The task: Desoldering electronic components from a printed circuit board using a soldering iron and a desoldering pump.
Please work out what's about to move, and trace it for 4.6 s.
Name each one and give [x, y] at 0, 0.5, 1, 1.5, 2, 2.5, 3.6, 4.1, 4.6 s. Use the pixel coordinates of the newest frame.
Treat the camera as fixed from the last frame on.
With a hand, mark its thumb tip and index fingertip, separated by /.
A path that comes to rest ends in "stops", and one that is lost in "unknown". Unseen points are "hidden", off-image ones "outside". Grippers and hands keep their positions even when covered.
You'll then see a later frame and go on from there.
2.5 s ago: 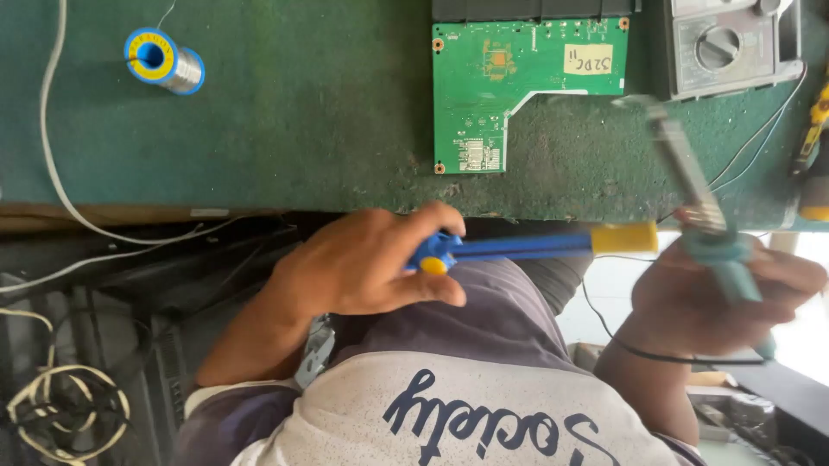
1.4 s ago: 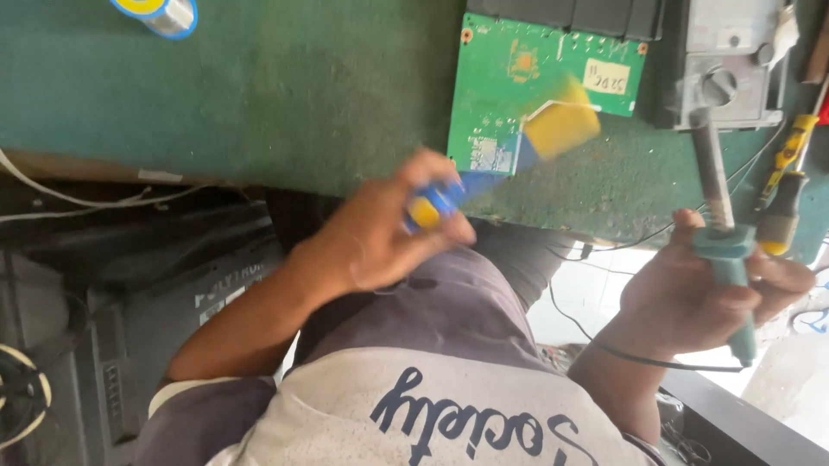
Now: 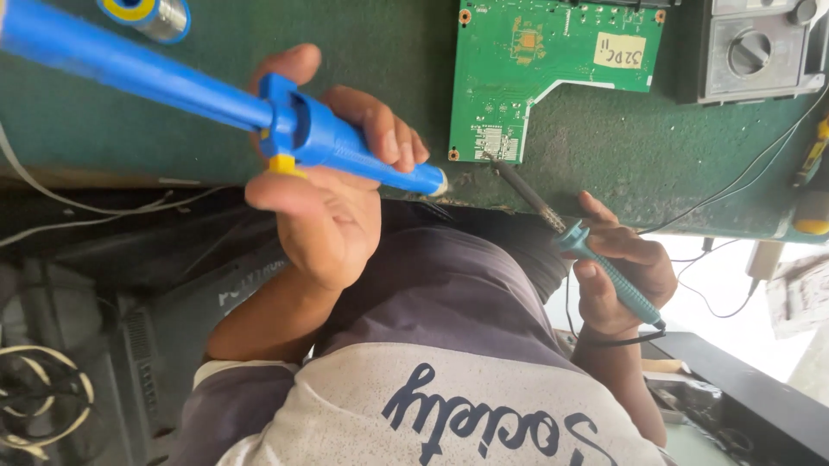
blue and yellow desoldering pump: [288, 126] [401, 123] [449, 117] [478, 119] [487, 119] [523, 140] [519, 287] [431, 129] [436, 124]
teal-handled soldering iron: [573, 239] [573, 241] [574, 241] [573, 242] [574, 242] [605, 244] [642, 237] [563, 242] [558, 246]
left hand: [253, 202]/[318, 64] [439, 178]/[420, 54] [460, 204]/[456, 40] [488, 213]/[491, 50] [494, 214]/[498, 54] [553, 214]/[550, 103] [528, 355]/[516, 271] [441, 161]/[410, 145] [444, 159]/[412, 140]
right hand: [589, 263]/[598, 251] [584, 267]/[597, 255] [586, 266]/[598, 253] [584, 265]/[597, 256] [585, 265]/[598, 255] [626, 270]/[626, 257] [697, 296]/[688, 258] [577, 278]/[588, 251] [567, 277]/[581, 260]

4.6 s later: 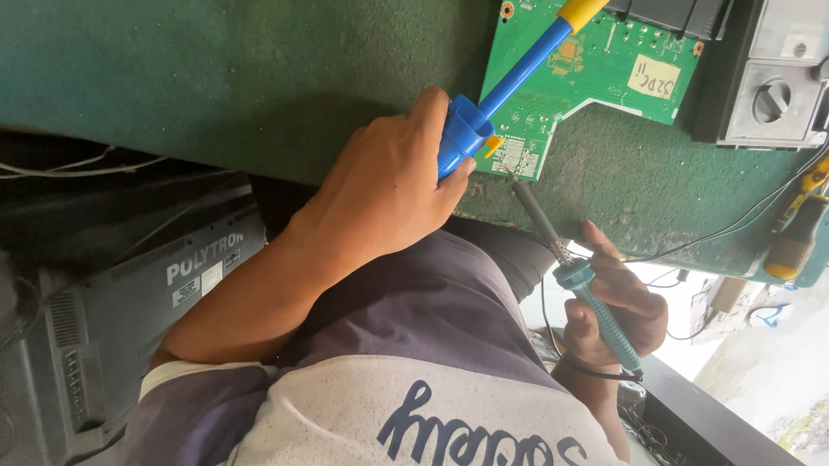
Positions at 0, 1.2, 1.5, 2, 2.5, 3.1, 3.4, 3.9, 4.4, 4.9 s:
blue and yellow desoldering pump: [466, 127] [462, 125] [402, 106] [447, 143] [556, 160] [627, 213] [586, 178] [529, 324] [465, 204] [463, 127]
teal-handled soldering iron: [573, 273] [568, 273] [569, 270] [577, 272] [583, 276] [586, 278] [673, 313] [667, 340] [682, 280] [575, 280]
left hand: [468, 166]/[438, 141] [469, 164]/[439, 139] [436, 147]/[417, 75] [470, 224]/[488, 69] [552, 285]/[578, 87] [643, 310]/[637, 158] [630, 384]/[563, 59] [522, 397]/[522, 301] [466, 229]/[465, 187] [465, 164]/[449, 119]
right hand: [580, 307]/[593, 290] [580, 307]/[590, 288] [581, 302]/[590, 291] [588, 302]/[599, 287] [593, 301]/[605, 291] [593, 305]/[607, 293] [694, 355]/[695, 330] [738, 425]/[702, 350] [754, 328]/[735, 363] [598, 310]/[596, 291]

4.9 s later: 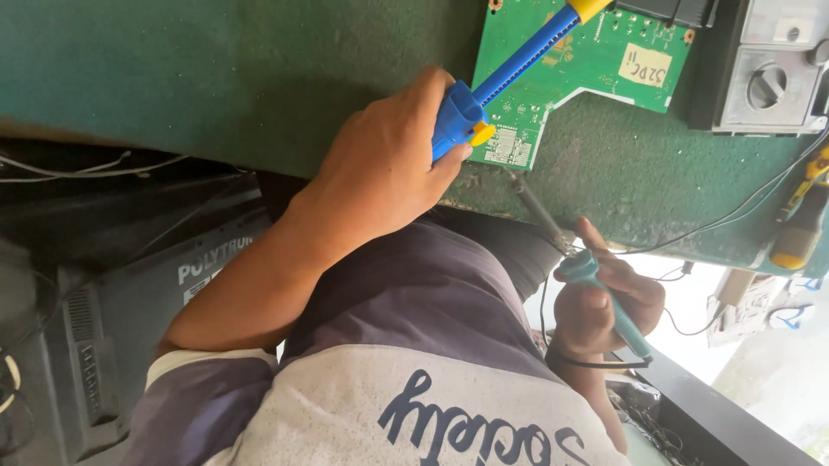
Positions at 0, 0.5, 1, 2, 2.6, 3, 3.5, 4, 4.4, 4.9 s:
teal-handled soldering iron: [576, 265] [564, 258] [565, 258] [573, 259] [578, 261] [578, 262] [678, 322] [702, 295] [621, 253] [636, 244]
right hand: [600, 294]/[598, 276] [583, 283]/[586, 272] [584, 283]/[587, 272] [593, 278]/[593, 273] [598, 280]/[595, 274] [599, 280]/[595, 271] [703, 286]/[699, 336] [719, 297]/[736, 310] [653, 271]/[640, 267] [657, 261]/[651, 258]

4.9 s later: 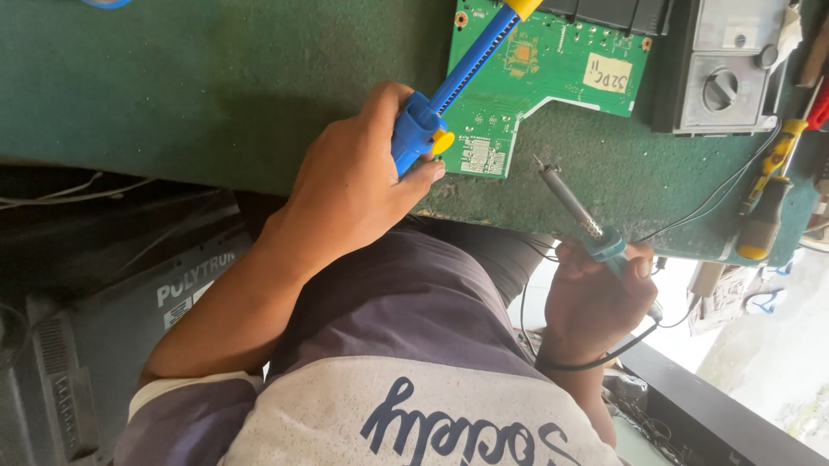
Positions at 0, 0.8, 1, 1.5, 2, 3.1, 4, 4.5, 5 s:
blue and yellow desoldering pump: [422, 123] [427, 124] [426, 125] [426, 123] [351, 68] [557, 122] [507, 292] [517, 315] [420, 138]
teal-handled soldering iron: [606, 246] [556, 258] [553, 259] [550, 257] [561, 259] [560, 262] [698, 296] [588, 300] [610, 267]
left hand: [437, 168]/[415, 120] [438, 166]/[418, 113] [437, 167]/[417, 113] [436, 165]/[418, 112] [299, 110]/[383, 27] [544, 183]/[596, 68] [523, 363]/[514, 257] [510, 385]/[526, 280] [427, 173]/[402, 129]
right hand: [627, 262]/[621, 259] [577, 288]/[584, 270] [573, 287]/[580, 271] [572, 284]/[576, 274] [581, 286]/[580, 271] [576, 284]/[580, 273] [733, 352]/[710, 314] [638, 359]/[631, 320] [631, 282]/[632, 283]

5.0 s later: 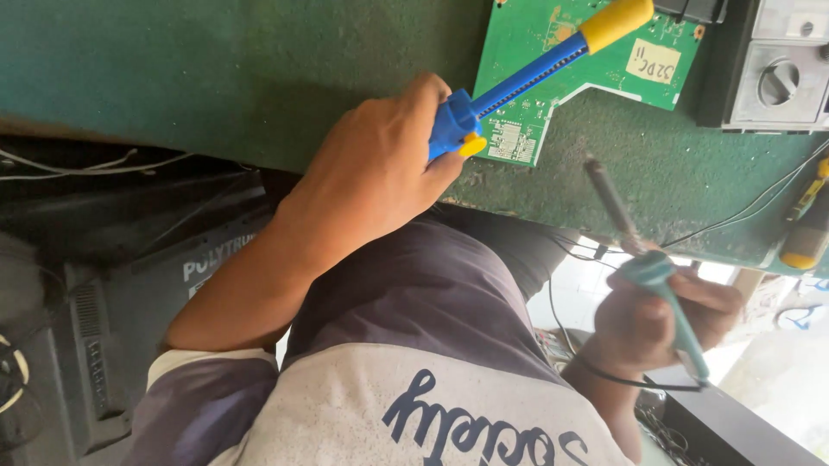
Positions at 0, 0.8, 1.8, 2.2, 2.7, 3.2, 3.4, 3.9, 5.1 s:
blue and yellow desoldering pump: [457, 122] [466, 125] [439, 88] outside stops
teal-handled soldering iron: [646, 268] [593, 236] [587, 239] [588, 241] [587, 238] [585, 241] [591, 240] [633, 235] [582, 241]
blue and yellow solder wire spool: outside outside outside outside outside [495, 274] [494, 270] [435, 173] [423, 167]
left hand: [462, 159]/[439, 112] [456, 157]/[434, 134] [447, 133]/[424, 63] [331, 6]/outside outside [534, 287]/[544, 268] [526, 282]/[539, 263] [477, 169]/[475, 158] [454, 151]/[447, 147]
right hand: [668, 285]/[670, 286] [619, 261]/[622, 249] [601, 267]/[609, 253] [601, 270]/[611, 252] [605, 268]/[613, 251] [528, 287]/[583, 276] [523, 286]/[593, 271] [603, 280]/[637, 259] [601, 270]/[608, 260]

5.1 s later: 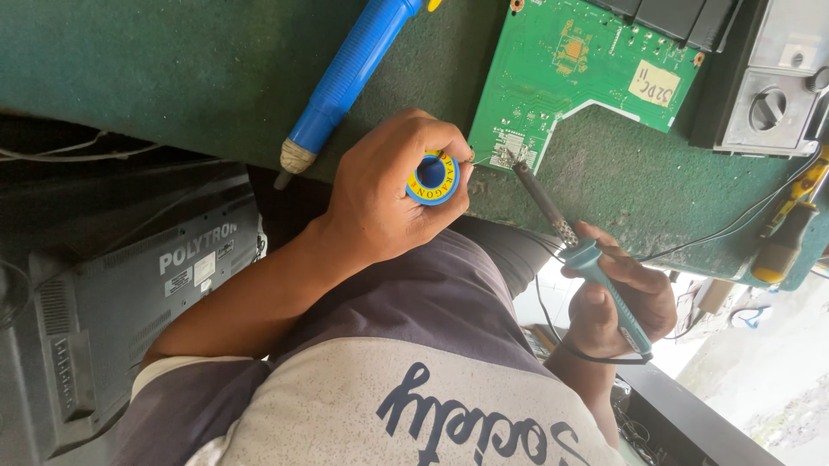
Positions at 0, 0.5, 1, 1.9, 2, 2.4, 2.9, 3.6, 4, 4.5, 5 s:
right hand: [598, 284]/[604, 273] [595, 289]/[605, 273] [594, 292]/[604, 274] stops

